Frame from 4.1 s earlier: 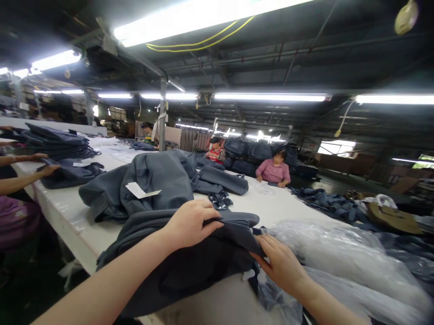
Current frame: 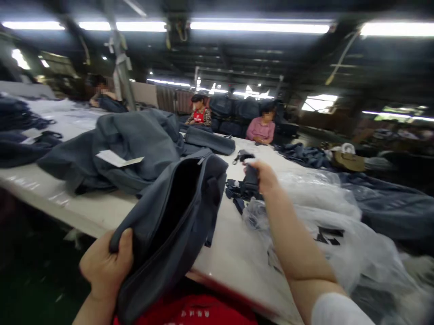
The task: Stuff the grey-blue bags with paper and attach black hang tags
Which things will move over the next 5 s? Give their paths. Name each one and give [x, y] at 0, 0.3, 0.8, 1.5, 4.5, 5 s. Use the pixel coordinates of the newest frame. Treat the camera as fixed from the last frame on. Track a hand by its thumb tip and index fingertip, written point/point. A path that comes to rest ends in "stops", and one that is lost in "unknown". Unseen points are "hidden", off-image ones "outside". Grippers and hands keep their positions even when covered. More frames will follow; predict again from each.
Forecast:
grey-blue zippered bag: hidden [172, 235] [182, 211] [184, 198] [184, 184] [184, 184]
folded dark shoulder strap: [250, 173] [96, 155] hidden hidden hidden hidden
right hand: [244, 162]/[242, 165] [149, 193]/[143, 182] [160, 245]/[162, 245] [104, 315]/[102, 312] [287, 199]/[291, 197] [289, 194]/[293, 192]

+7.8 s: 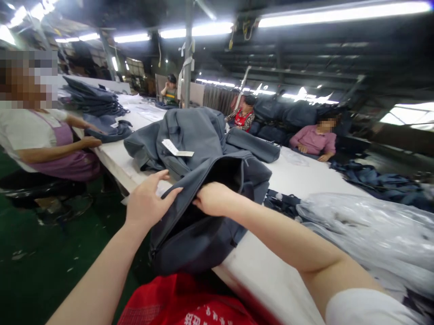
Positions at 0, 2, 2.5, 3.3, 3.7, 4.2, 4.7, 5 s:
grey-blue zippered bag: [207, 217] [219, 210] stops
crumpled white paper: hidden hidden hidden [257, 269] [243, 264] [240, 263] [245, 272] [248, 278]
black and white hang tags: hidden hidden [352, 278] [287, 250] [262, 260] [264, 262] [256, 265] [260, 261]
right hand: [195, 204]/[204, 204] [303, 211]/[305, 215] [368, 304]/[369, 299] [309, 236]/[299, 235] [274, 247]/[275, 234] [275, 262]/[272, 247] [267, 265]/[265, 254] [272, 261]/[269, 258]

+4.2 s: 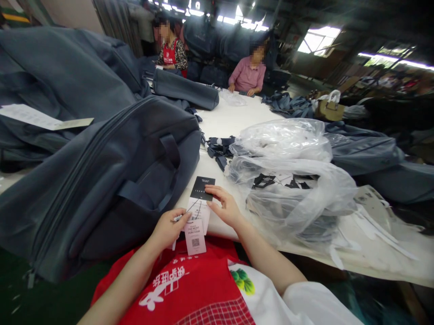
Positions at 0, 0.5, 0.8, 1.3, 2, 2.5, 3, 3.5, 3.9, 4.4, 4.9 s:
grey-blue zippered bag: [108, 188] [108, 188] [108, 188] [108, 188] [108, 188] [108, 188] [108, 188] [108, 188] [108, 188] [110, 188] [105, 197]
crumpled white paper: [178, 219] [182, 225] [185, 228] [190, 235] [188, 234] [174, 233] [187, 221] [157, 237] [122, 255] [48, 254] hidden
black and white hang tags: [199, 208] [194, 212] [197, 208] [199, 203] [196, 202] [193, 207] [194, 220] [173, 230] [139, 273] [95, 236] [105, 231]
left hand: [191, 213]/[191, 221] [184, 209]/[187, 209] [187, 211]/[191, 216] [183, 203]/[187, 199] [186, 199]/[192, 198] [172, 192]/[183, 195] [180, 195]/[174, 180] [185, 224]/[179, 191] [136, 231]/[143, 237] [55, 190]/[79, 195] [87, 183]/[105, 185]
right hand: [207, 204]/[204, 192] [204, 208]/[201, 200] [206, 203]/[205, 202] [202, 210]/[202, 207] [199, 216]/[196, 198] [202, 212]/[198, 209] [194, 225]/[192, 225] [173, 217]/[177, 219] [152, 212]/[151, 218] [125, 159]/[123, 154] [105, 173]/[70, 172]

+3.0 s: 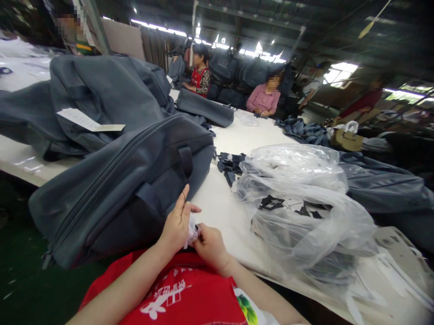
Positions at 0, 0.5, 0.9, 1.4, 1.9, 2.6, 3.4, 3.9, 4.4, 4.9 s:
grey-blue zippered bag: [129, 190] [129, 190] [129, 190] [133, 187] [130, 195] [138, 182] [141, 170] [144, 177] [139, 186] [136, 188]
crumpled white paper: [191, 231] [162, 241] [130, 253] [76, 237] hidden hidden hidden [107, 210] [112, 217] [118, 225]
black and white hang tags: [197, 232] [178, 238] [142, 274] [113, 229] [120, 226] [116, 234] [131, 210] [137, 199] [130, 206] [150, 216]
left hand: [189, 204]/[185, 188] [189, 234]/[188, 200] [146, 231]/[151, 239] [95, 183]/[108, 189] [115, 180]/[128, 184] [135, 208]/[144, 195] [138, 216]/[143, 187] [119, 169]/[129, 174] [124, 175]/[130, 179] [135, 186]/[144, 189]
right hand: [196, 238]/[194, 237] [180, 224]/[183, 227] [163, 215]/[161, 221] [149, 163]/[146, 159] [133, 174]/[107, 169] [132, 175]/[135, 179] [150, 183]/[148, 186] [157, 202]/[157, 209] [144, 230]/[128, 209] [143, 202]/[134, 200]

